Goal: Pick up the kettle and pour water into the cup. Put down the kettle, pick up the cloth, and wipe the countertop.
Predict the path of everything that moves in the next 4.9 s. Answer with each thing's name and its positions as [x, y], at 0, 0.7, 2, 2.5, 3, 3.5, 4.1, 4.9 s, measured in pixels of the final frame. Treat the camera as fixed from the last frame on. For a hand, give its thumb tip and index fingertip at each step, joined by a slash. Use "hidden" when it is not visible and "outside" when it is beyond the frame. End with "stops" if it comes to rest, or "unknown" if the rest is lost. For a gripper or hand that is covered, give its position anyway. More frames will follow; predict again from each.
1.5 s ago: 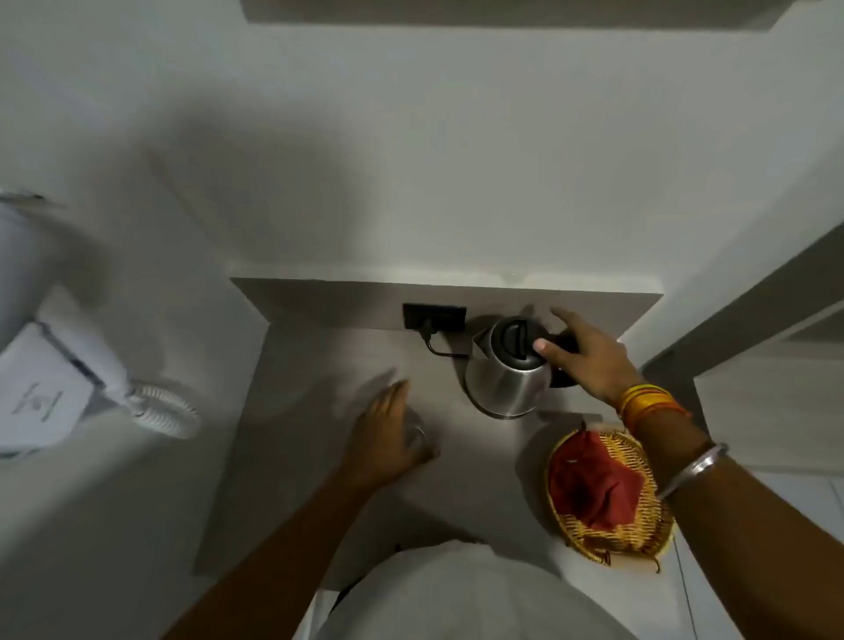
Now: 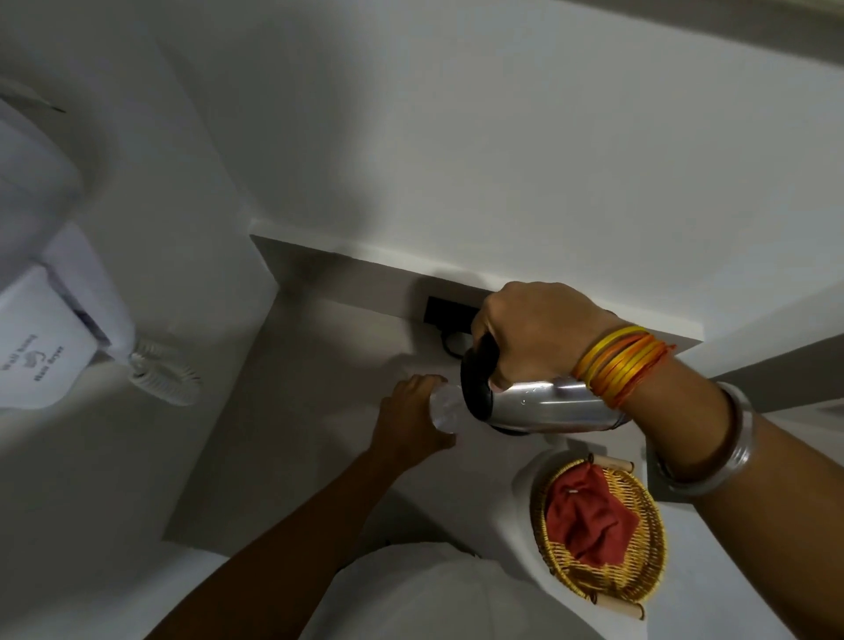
steel electric kettle with black handle: [543, 396] [563, 386] [531, 380] stops
clear plastic cup: [446, 408] [442, 414] [434, 409] [423, 418] [424, 418] [418, 417] [382, 390] [367, 356]
red cloth: [588, 515] [588, 515] [588, 515] [588, 515] [588, 515] [578, 486] [466, 441] [382, 434]
left hand: [459, 438]/[444, 389] [451, 447]/[439, 394] [451, 442]/[429, 386] [434, 450]/[419, 397] [442, 447]/[427, 402] [440, 449]/[424, 396] [406, 422]/[395, 368] [390, 387]/[378, 330]
right hand: [489, 377]/[478, 349] [496, 372]/[486, 335] [575, 382]/[560, 345] [594, 388]/[583, 356] [589, 424]/[631, 392] [567, 491]/[580, 472] [453, 445]/[455, 427] [371, 443]/[366, 423]

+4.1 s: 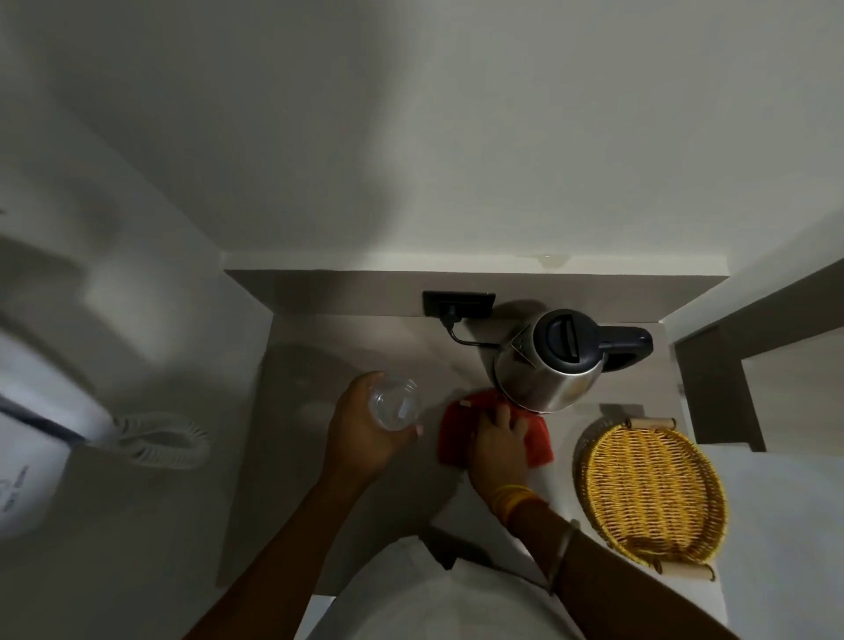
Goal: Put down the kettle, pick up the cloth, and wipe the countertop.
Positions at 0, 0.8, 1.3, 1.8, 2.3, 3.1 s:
clear plastic cup: [393, 404] [369, 373] [377, 385] [377, 391] [396, 409] [429, 423]
red cloth: [493, 431] [405, 442] [447, 399] [500, 451] [455, 495] [633, 481]
left hand: [425, 432]/[401, 379] [400, 400]/[374, 344] [406, 410]/[375, 361] [408, 421]/[371, 365] [425, 439]/[400, 385] [450, 456]/[427, 408]
right hand: [480, 438]/[480, 418] [397, 454]/[388, 433] [433, 417]/[425, 390] [494, 475]/[488, 437] [470, 524]/[449, 493] [621, 497]/[629, 456]

